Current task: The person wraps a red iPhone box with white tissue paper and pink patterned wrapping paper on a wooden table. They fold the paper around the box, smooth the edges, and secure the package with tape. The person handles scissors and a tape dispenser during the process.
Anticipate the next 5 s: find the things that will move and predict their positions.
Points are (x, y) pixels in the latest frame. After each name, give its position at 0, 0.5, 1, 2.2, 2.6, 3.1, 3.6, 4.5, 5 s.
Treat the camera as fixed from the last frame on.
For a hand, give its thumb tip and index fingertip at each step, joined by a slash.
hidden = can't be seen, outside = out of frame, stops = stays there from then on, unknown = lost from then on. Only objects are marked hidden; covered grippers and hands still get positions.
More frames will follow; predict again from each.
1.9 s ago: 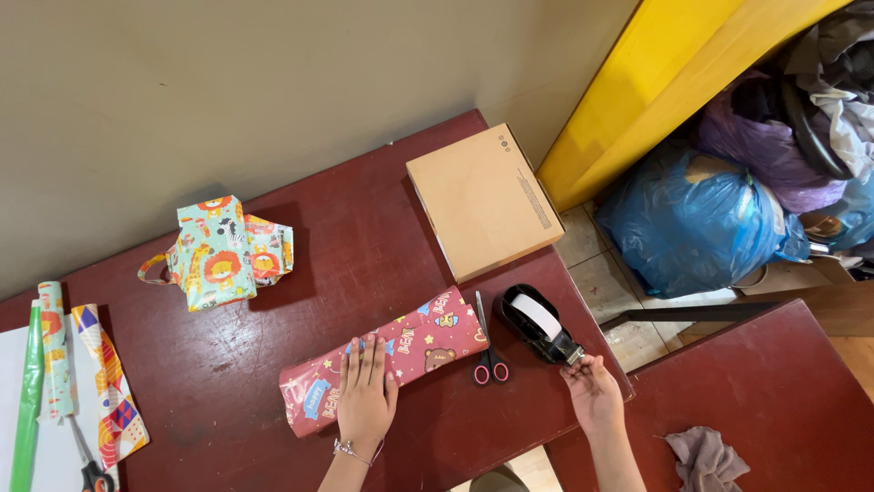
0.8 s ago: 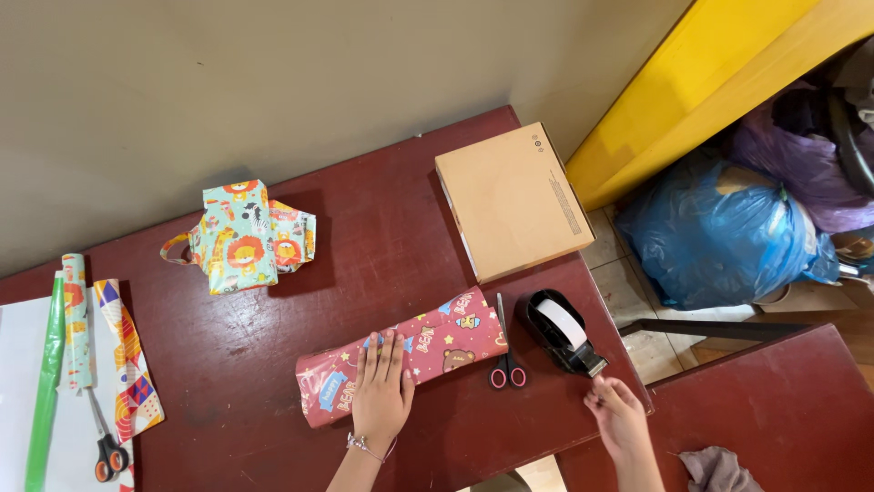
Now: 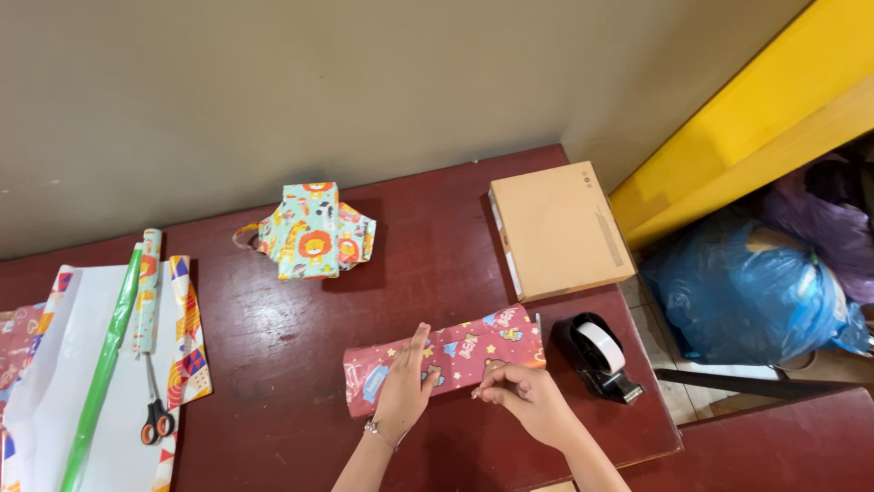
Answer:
box in pink patterned wrapping paper: (444, 359) (445, 358) (443, 358) (444, 361) (444, 359) (449, 361) (448, 362) (414, 360) (417, 356)
left hand: (436, 373)/(424, 328) (424, 366)/(421, 346) (421, 369)/(419, 343) (423, 378)/(424, 352) (421, 373)/(412, 349) (444, 384)/(435, 348) (435, 379)/(407, 348) (414, 371)/(403, 338) (289, 383)/(259, 362)
right hand: (488, 393)/(484, 392) (440, 361)/(439, 358) (447, 348)/(442, 347) (455, 364)/(458, 344) (433, 381)/(454, 329) (461, 374)/(461, 333) (461, 377)/(468, 335) (432, 395)/(432, 340) (440, 399)/(435, 338)

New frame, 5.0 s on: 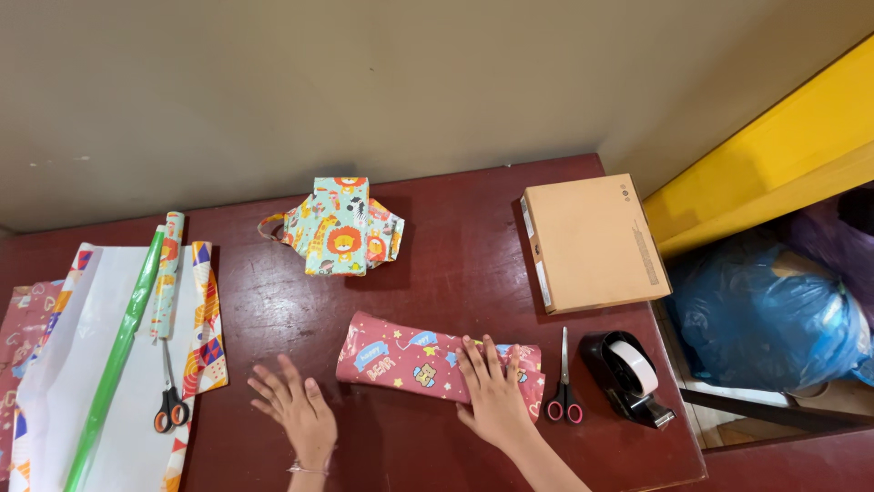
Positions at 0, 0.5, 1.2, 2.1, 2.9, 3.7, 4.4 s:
box in pink patterned wrapping paper: (440, 365) (438, 366) (466, 351) (470, 331) (472, 330) (476, 343) (477, 338)
left hand: (309, 382)/(280, 359) (430, 393)/(395, 380) (459, 390)/(431, 337) (465, 407)/(432, 350) (447, 402)/(432, 355) (471, 401)/(442, 344) (431, 390)/(431, 343)
right hand: (461, 410)/(460, 348) (447, 419)/(467, 339) (472, 397)/(490, 323) (470, 386)/(490, 330) (473, 386)/(493, 329) (481, 361)/(508, 324) (464, 418)/(472, 365)

